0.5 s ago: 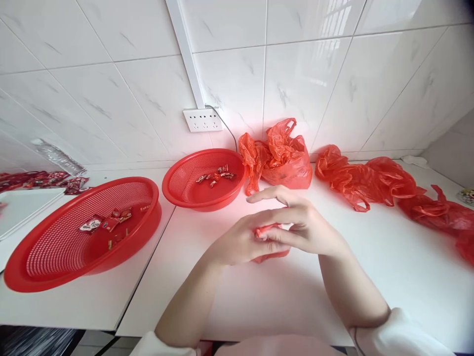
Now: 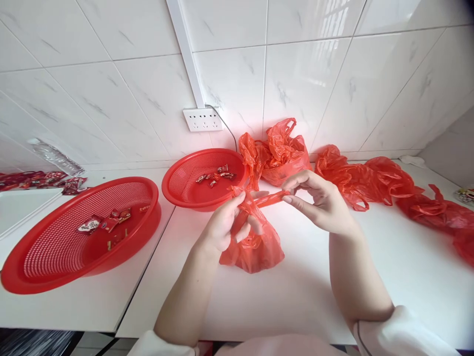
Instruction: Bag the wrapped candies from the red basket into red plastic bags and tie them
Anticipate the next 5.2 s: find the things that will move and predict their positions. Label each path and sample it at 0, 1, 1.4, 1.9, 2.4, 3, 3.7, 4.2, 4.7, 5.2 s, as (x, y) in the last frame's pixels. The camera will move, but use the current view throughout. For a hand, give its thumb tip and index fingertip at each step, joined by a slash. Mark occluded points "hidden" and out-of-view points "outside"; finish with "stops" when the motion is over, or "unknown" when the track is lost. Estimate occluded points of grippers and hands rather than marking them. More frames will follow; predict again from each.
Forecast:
red plastic bag with candies: (252, 242) (255, 236) (256, 240) (245, 235) (261, 222) (260, 228) (393, 219) (455, 242) stops
red plastic bag: (355, 183) (355, 183) (355, 183) (355, 183) (355, 183) (355, 183) (355, 183) (369, 177) (340, 196) (308, 217)
left hand: (246, 192)/(265, 204) (242, 212)/(256, 222) (250, 212)/(253, 218) (217, 192)/(219, 201) (188, 182)/(187, 192) (234, 192)/(235, 196) (236, 189)/(236, 192) (240, 192)/(242, 197) (246, 202)/(247, 204) (286, 223)/(280, 200)
right hand: (286, 201)/(286, 192) (264, 197)/(257, 173) (262, 194)/(262, 193) (285, 176)/(278, 174) (336, 151)/(318, 159) (261, 204)/(264, 190) (410, 205)/(407, 201) (355, 190)/(357, 195) unknown

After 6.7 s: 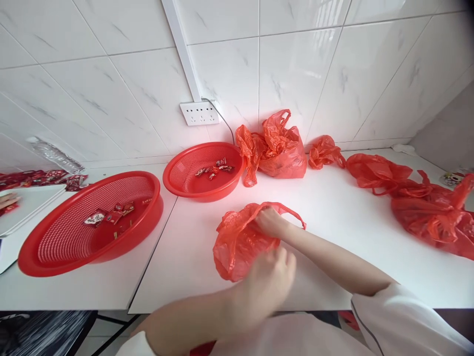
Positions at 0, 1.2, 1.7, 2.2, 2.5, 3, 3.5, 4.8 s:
red plastic bag: (241, 242) (252, 231) (247, 222) (237, 218) stops
red perforated plastic basket: (203, 171) (203, 171) (203, 171) (204, 157) (214, 150) (228, 150) (214, 150) (203, 149)
red wrapped candy with white lettering: hidden hidden hidden hidden (217, 181) (217, 181) (217, 181) (242, 219)
left hand: (274, 268)/(278, 270) (234, 246)/(250, 220) (211, 187)/(223, 193) (212, 202)/(209, 203) (219, 203)/(220, 202) (231, 207)/(234, 198) (224, 204)/(229, 199) (221, 202)/(225, 198)
right hand: (258, 222)/(260, 230) (274, 243)/(254, 211) (262, 229)/(253, 214) (264, 207)/(256, 198) (263, 195)/(253, 190) (245, 215)/(236, 196) (250, 214)/(247, 210) (245, 214)/(236, 208)

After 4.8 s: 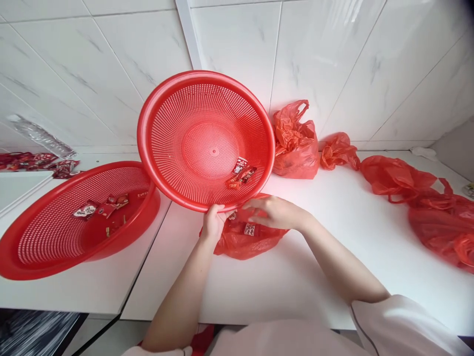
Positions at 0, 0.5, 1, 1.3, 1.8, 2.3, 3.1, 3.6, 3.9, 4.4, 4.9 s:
red perforated plastic basket: (207, 142) (222, 146) (211, 147) (232, 143) (242, 146) (223, 142) (222, 142) (232, 140) (224, 140) (255, 141) (218, 134)
small orange-red wrapped candy: hidden hidden hidden hidden (235, 185) (235, 185) (235, 185) (235, 185) (235, 185) (250, 193) hidden
dark red wrapped candy: hidden hidden hidden hidden hidden (253, 184) (253, 184) (253, 202) (252, 210) (256, 226) (256, 226)
red patterned wrapped candy: hidden hidden hidden hidden (256, 197) (245, 224) (236, 225) stops
left hand: (225, 204)/(229, 199) (232, 207)/(236, 199) (228, 205)/(231, 200) (237, 210)/(239, 201) (239, 211)/(242, 201) (231, 208)/(237, 200) (229, 207)/(236, 200) (229, 208)/(236, 202) (228, 206)/(234, 201) (235, 211)/(241, 203) (226, 206)/(233, 200)
right hand: (251, 220)/(241, 211) (249, 212)/(241, 202) (259, 218)/(257, 215) (258, 196)/(253, 186) (257, 201)/(247, 198) (254, 220)/(245, 218) (250, 211)/(247, 210) (253, 207)/(245, 202) (251, 217)/(247, 213) (246, 208)/(244, 194) (246, 211)/(246, 210)

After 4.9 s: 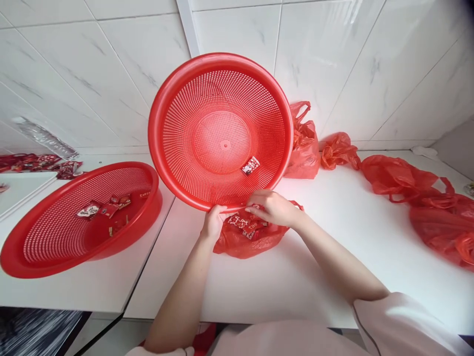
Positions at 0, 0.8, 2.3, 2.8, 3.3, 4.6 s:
red plastic bag: (250, 237) (250, 237) (250, 237) (250, 237) (250, 237) (272, 251)
red perforated plastic basket: (221, 134) (197, 129) (71, 204) (47, 271) (56, 231) (77, 220)
red perforated plastic basket: (84, 218) (84, 218) hidden hidden (218, 163) (218, 163)
left hand: (228, 205)/(235, 200) (216, 201)/(220, 195) unknown
right hand: (248, 210)/(248, 210) (251, 218)/(237, 203) (244, 213)/(250, 195) (146, 259)/(149, 232) (144, 250)/(137, 217) (318, 210)/(309, 217)

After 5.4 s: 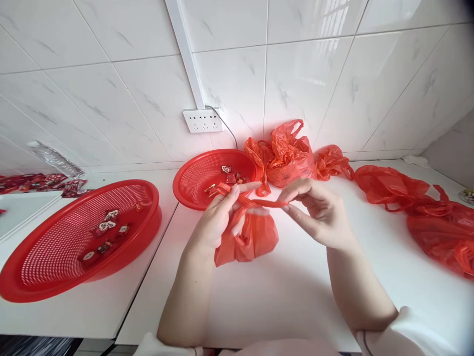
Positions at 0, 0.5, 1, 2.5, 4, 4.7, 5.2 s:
red plastic bag: (250, 235) (256, 227) (251, 242) (264, 222) (398, 218) stops
red plastic bag: (332, 163) (332, 163) (332, 163) (332, 163) (335, 158) (288, 251) (271, 243)
left hand: (239, 185)/(257, 186) (241, 214)/(257, 201) (243, 203)/(254, 203) (236, 206)/(232, 220) (233, 202)/(233, 206) (274, 222)/(259, 192) (263, 211)/(259, 216)
right hand: (285, 209)/(284, 208) (268, 202)/(263, 201) (260, 205)/(256, 194) (277, 193)/(282, 191) (336, 166)/(329, 163) (278, 244)/(257, 226) (263, 222)/(257, 227)

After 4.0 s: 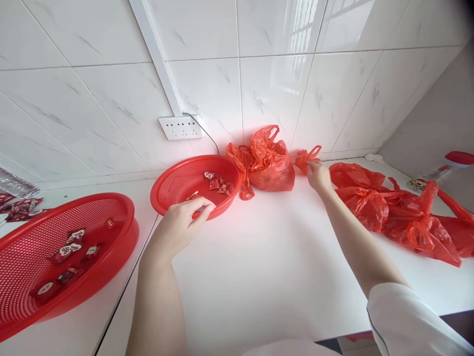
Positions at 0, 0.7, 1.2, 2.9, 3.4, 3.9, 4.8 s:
red plastic bag: (307, 160) (263, 251) (249, 245) hidden (235, 252) (233, 251) (236, 248)
red perforated plastic basket: (196, 185) (196, 185) (196, 185) (196, 185) (196, 185) (196, 185) (187, 172)
left hand: (214, 209)/(215, 213) (254, 225)/(238, 197) (241, 215)/(238, 220) unknown
right hand: (310, 168)/(304, 165) (259, 246)/(238, 231) (245, 226)/(240, 232) unknown

